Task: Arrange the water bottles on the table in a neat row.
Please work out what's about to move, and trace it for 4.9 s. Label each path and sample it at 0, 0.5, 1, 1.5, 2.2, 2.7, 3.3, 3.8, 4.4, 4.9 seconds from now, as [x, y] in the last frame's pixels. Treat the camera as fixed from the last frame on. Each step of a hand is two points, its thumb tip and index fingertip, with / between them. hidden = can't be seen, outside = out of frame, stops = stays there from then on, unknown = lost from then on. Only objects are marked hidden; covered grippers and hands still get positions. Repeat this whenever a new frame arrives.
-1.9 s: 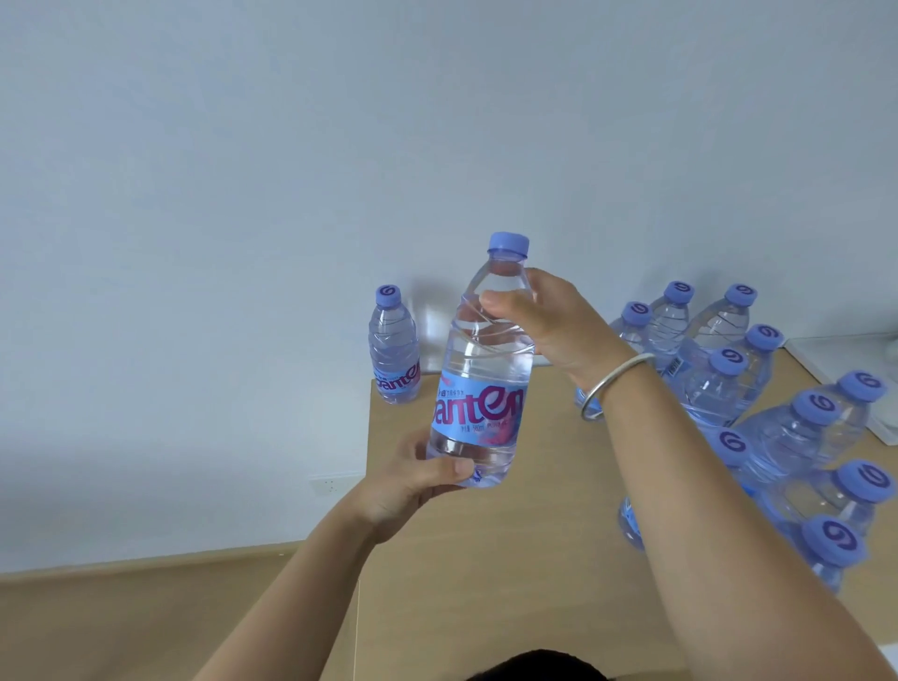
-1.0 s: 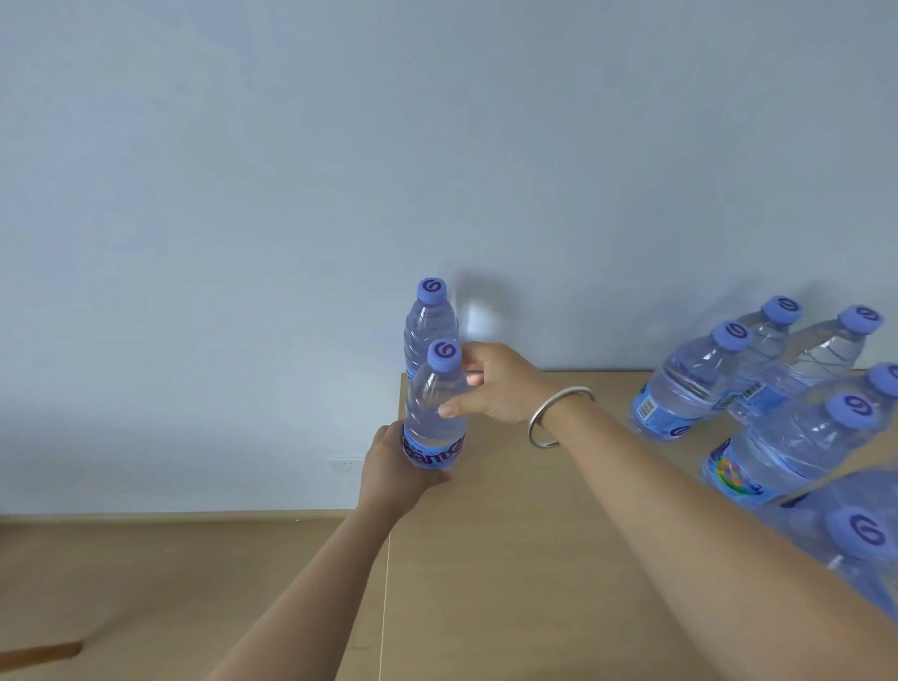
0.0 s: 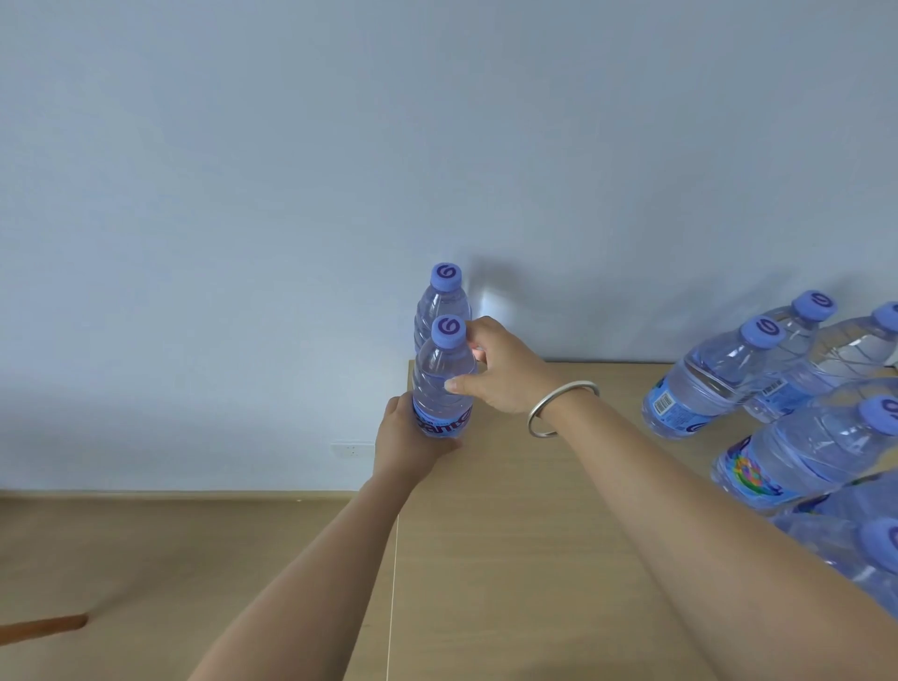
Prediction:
clear Ganten water bottle with blue cap: [836, 550] [836, 550] [836, 550] [836, 550] [782, 559] [688, 527] [543, 503] [453, 457] [443, 452] [448, 442]
left hand: [460, 442]/[431, 401] [464, 439]/[435, 401] [469, 450]/[430, 414] [688, 611]/[651, 508] [713, 626]/[694, 508] [646, 640]/[641, 566] [541, 612]/[537, 552] [466, 535]/[438, 471] [457, 517]/[436, 468] [464, 501]/[440, 457]
right hand: [443, 376]/[437, 342] [448, 374]/[441, 335] [502, 394]/[508, 353] [856, 505]/[876, 465] [801, 503]/[877, 538] [701, 461]/[679, 401] [527, 453]/[540, 410] [435, 466]/[441, 409] [428, 470]/[430, 406] [433, 460]/[442, 388]

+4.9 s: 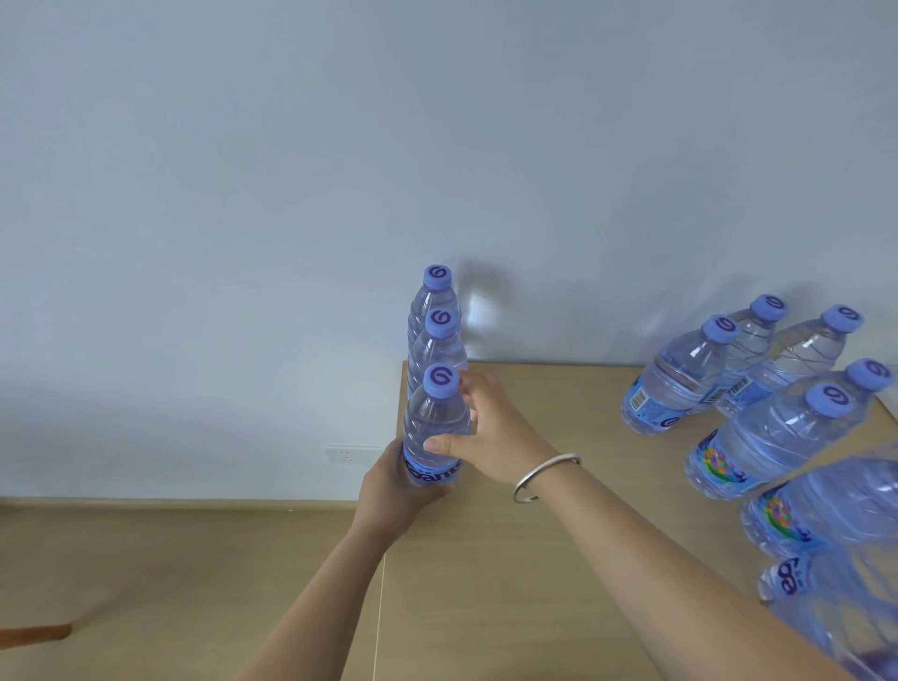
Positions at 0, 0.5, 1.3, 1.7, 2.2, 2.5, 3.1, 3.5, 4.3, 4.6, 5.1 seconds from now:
clear Ganten water bottle with blue cap: [845, 639] [845, 639] outside [874, 670] outside outside outside [897, 655] [455, 525] [440, 514] [439, 492]
left hand: [451, 488]/[429, 447] [452, 526]/[401, 476] outside/[704, 589] outside/[698, 593] outside outside outside outside [464, 630]/[451, 558] [454, 594]/[440, 540] [445, 569]/[435, 514]
right hand: [422, 441]/[431, 377] [473, 458]/[502, 371] [834, 657]/[878, 582] [824, 637]/[858, 598] outside outside outside outside [438, 497]/[453, 503] [411, 502]/[416, 488] [409, 479]/[419, 449]

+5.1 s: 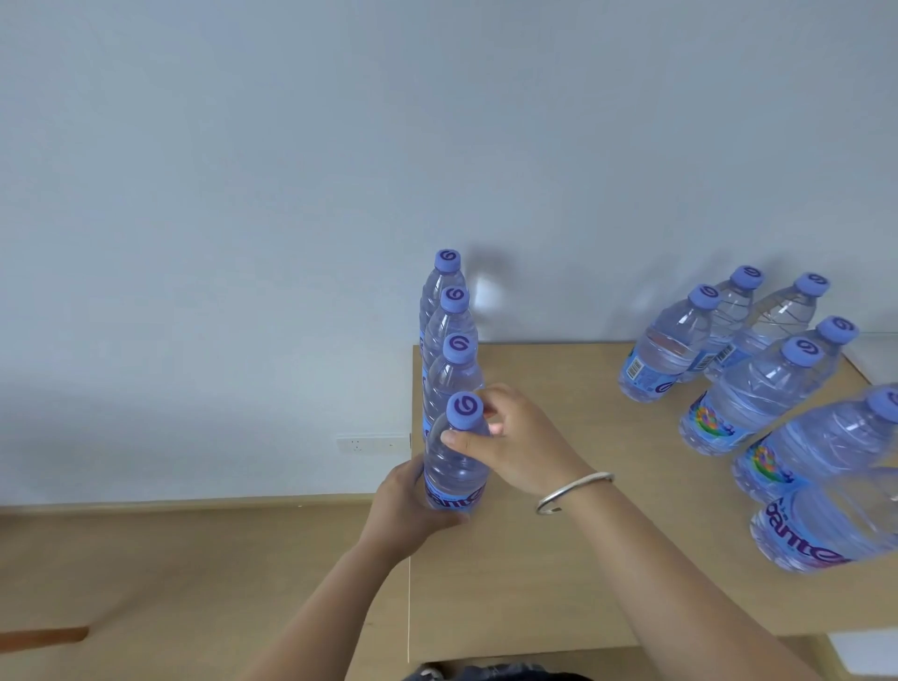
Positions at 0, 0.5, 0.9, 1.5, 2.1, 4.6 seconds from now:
clear Ganten water bottle with blue cap: [668, 344] [668, 344] [668, 344] [668, 344] [668, 344] outside
left hand: [468, 522]/[457, 473] [469, 542]/[404, 482] [524, 528]/[488, 535] [493, 501]/[447, 516] [474, 500]/[430, 477] outside/[766, 112]
right hand: [437, 433]/[446, 405] [447, 438]/[457, 397] [592, 410]/[590, 394] [620, 383]/[617, 382] [472, 460]/[473, 415] outside

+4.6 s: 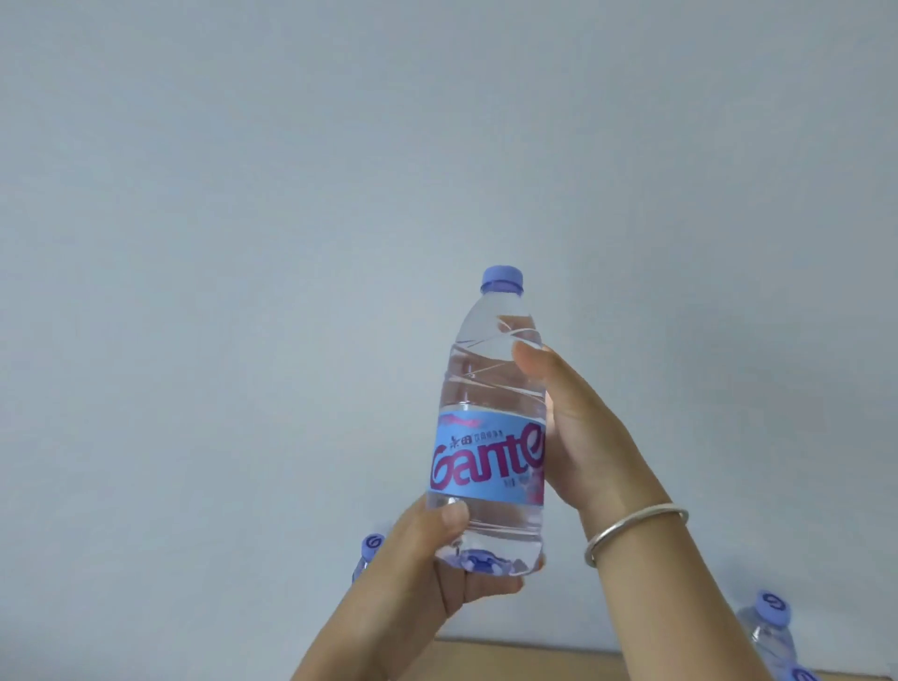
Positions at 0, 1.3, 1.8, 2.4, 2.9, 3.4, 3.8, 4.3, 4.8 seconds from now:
clear Ganten water bottle with blue cap: [490, 425] [463, 566] [433, 605] [425, 597] stops
clear Ganten water bottle with blue cap: [762, 639] [762, 639] [762, 639] [762, 639] [762, 639] [762, 639] [681, 634] [583, 641] [515, 657]
left hand: [475, 561]/[515, 498] [482, 672]/[470, 632] outside outside/[440, 670] outside outside outside outside/[514, 669] outside
right hand: [509, 353]/[484, 345] [449, 568]/[469, 515] [425, 628]/[439, 569] [427, 623]/[431, 564] [435, 633]/[454, 565] [644, 610]/[715, 597] [648, 609]/[715, 609] [567, 611]/[596, 587] [518, 577]/[530, 561]

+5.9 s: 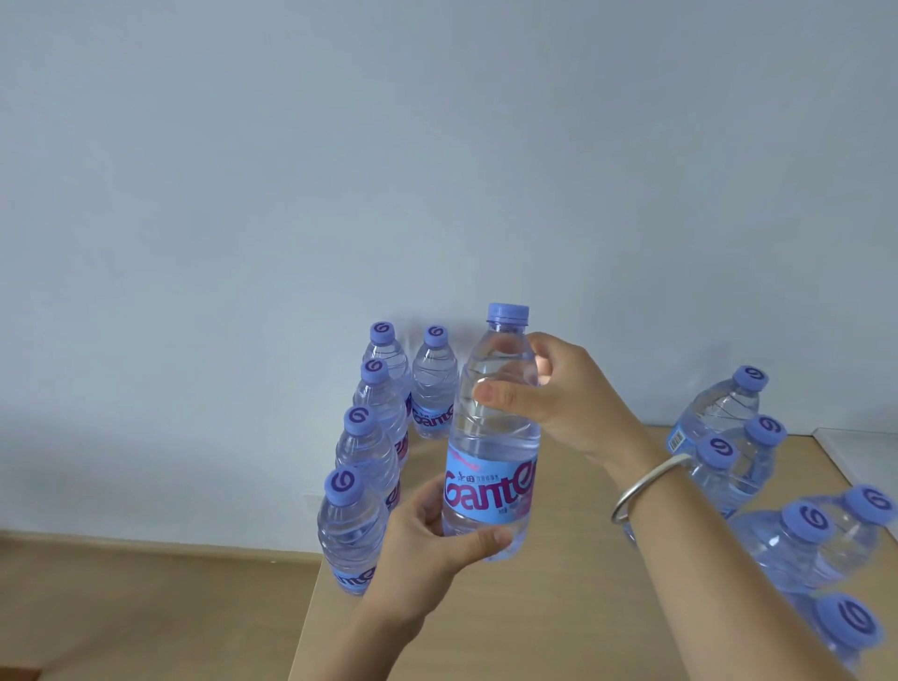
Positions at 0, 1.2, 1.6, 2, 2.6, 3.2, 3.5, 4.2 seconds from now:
clear Ganten water bottle with blue cap: [494, 435] [434, 425] [433, 418] stops
clear Ganten water bottle with blue cap: [688, 482] [688, 482] [688, 482] [688, 482] [688, 482] [660, 489] [619, 453] [552, 461]
left hand: [514, 542]/[496, 492] [460, 484]/[446, 466] [454, 478]/[440, 455] [455, 482]/[441, 462] [552, 532]/[519, 496] [581, 549]/[549, 489] [556, 505]/[555, 501] [534, 587]/[496, 520]
right hand: [471, 391]/[482, 353] [419, 430]/[432, 391] [421, 423]/[433, 386] [424, 423]/[439, 375] [677, 474]/[755, 448] [655, 448]/[692, 447] [629, 419]/[648, 399] [554, 385]/[557, 385]

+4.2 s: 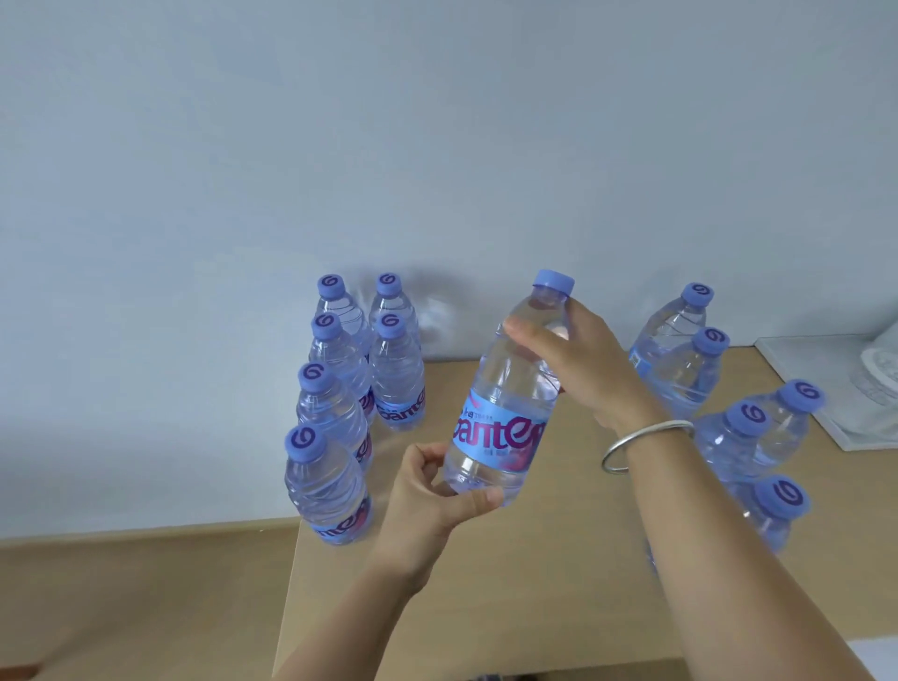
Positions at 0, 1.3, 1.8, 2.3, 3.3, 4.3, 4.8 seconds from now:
clear Ganten water bottle with blue cap: [511, 390] [429, 424] [402, 422] stops
clear Ganten water bottle with blue cap: [737, 522] [737, 522] [737, 522] [737, 522] [737, 522] [714, 529] [618, 462]
left hand: [503, 509]/[464, 456] [441, 507]/[428, 469] [426, 510]/[414, 474] [429, 497]/[400, 464] [631, 573]/[611, 522] [609, 567]/[591, 513] [567, 569]/[574, 523]
right hand: [507, 315]/[511, 317] [405, 416]/[422, 380] [377, 429]/[398, 387] [369, 424]/[394, 382] [718, 444]/[750, 430] [691, 488]/[731, 470] [636, 387]/[644, 379]

